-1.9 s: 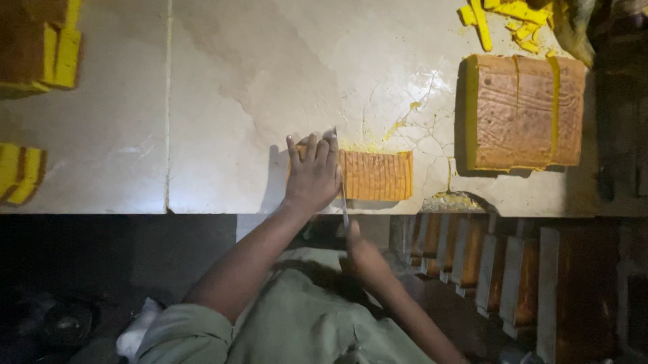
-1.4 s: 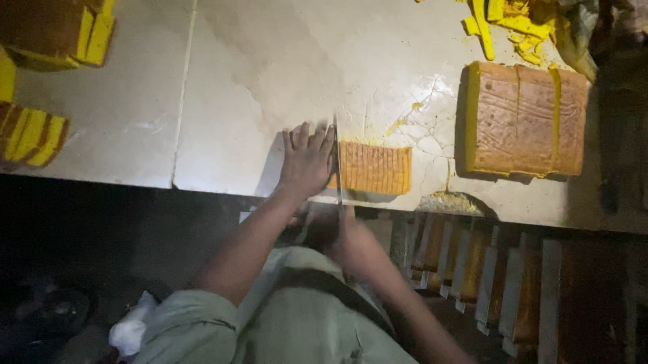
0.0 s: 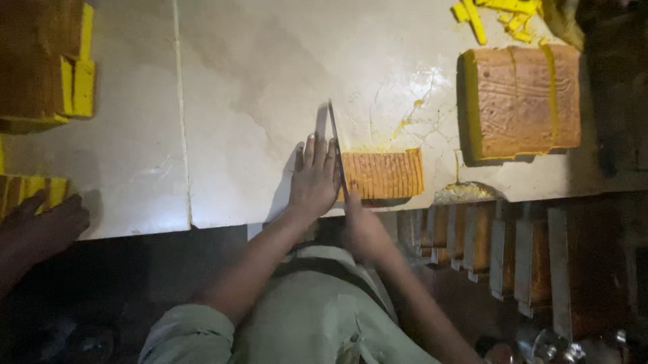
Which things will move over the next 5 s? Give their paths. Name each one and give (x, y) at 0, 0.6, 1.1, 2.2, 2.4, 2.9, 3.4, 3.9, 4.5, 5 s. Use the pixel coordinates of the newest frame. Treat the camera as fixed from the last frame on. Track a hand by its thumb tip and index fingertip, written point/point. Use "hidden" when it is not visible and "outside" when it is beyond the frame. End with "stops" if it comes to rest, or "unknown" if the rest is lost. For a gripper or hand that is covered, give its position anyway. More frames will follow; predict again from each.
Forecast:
long knife: (340, 164) (331, 141) (334, 170) (344, 214) (333, 200) (338, 213) (315, 140) (321, 174) (311, 156) (309, 168)
left hand: (337, 170)/(330, 140) (330, 170)/(327, 139) (330, 170)/(321, 139) (322, 172)/(316, 140) (322, 172)/(313, 140) (318, 173)/(312, 140) (313, 168)/(308, 136) (314, 173)/(304, 140) (305, 174)/(298, 142) (300, 170)/(288, 143)
right hand: (350, 234)/(357, 202) (333, 202)/(344, 170) (341, 236)/(352, 201) (344, 252)/(348, 239) (343, 247)/(345, 232) (336, 265)/(346, 243) (318, 212)/(328, 180) (324, 240)/(336, 208) (308, 226)/(325, 201) (310, 232)/(321, 206)

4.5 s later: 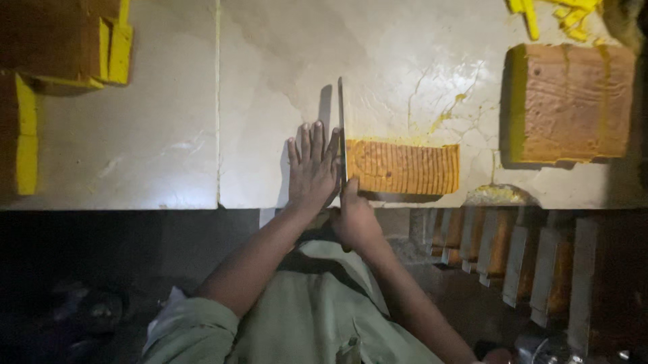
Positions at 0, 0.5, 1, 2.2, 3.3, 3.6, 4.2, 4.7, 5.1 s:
long knife: (343, 144) (338, 156) (453, 180) outside (589, 135) (515, 196) (564, 161) (494, 118) (492, 161)
sliced yellow cake loaf: (395, 167) (395, 167) (395, 167) (271, 3) hidden hidden hidden outside outside
brown-topped yellow cake loaf: (540, 103) (540, 103) (540, 103) (540, 103) (540, 103) (540, 103) (540, 103) (427, 146) (421, 148)
left hand: (336, 162)/(332, 128) (332, 157)/(322, 128) (280, 138)/(264, 107) (238, 23)/outside (371, 195)/(350, 164) (456, 214)/(469, 189) (533, 38)/(536, 23) (392, 149)/(387, 116) (358, 346)/(349, 329)
right hand: (335, 215)/(353, 191) (333, 222)/(347, 196) (416, 237)/(441, 216) (344, 21)/(346, 10) (520, 187)/(528, 179) (490, 242)/(492, 238) (522, 202)/(520, 203) (483, 175)/(482, 170) (477, 210)/(476, 207)

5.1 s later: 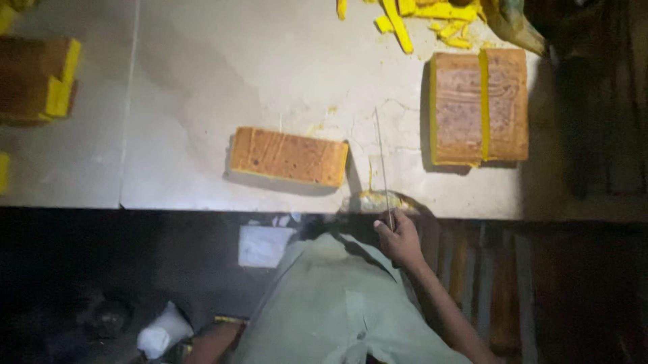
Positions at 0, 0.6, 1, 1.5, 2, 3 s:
long knife: (384, 172) (390, 176) (351, 185) (380, 209) (388, 147) (370, 135)
left hand: (239, 351)/(242, 336) outside (179, 344)/(216, 335) (230, 265)/(251, 250) (306, 185)/(323, 136) (289, 211)/(306, 189)
right hand: (377, 223)/(381, 220) (359, 232)/(367, 227) (333, 251)/(341, 240) (366, 247)/(376, 239) (390, 195)/(407, 168) (316, 215)/(310, 201)

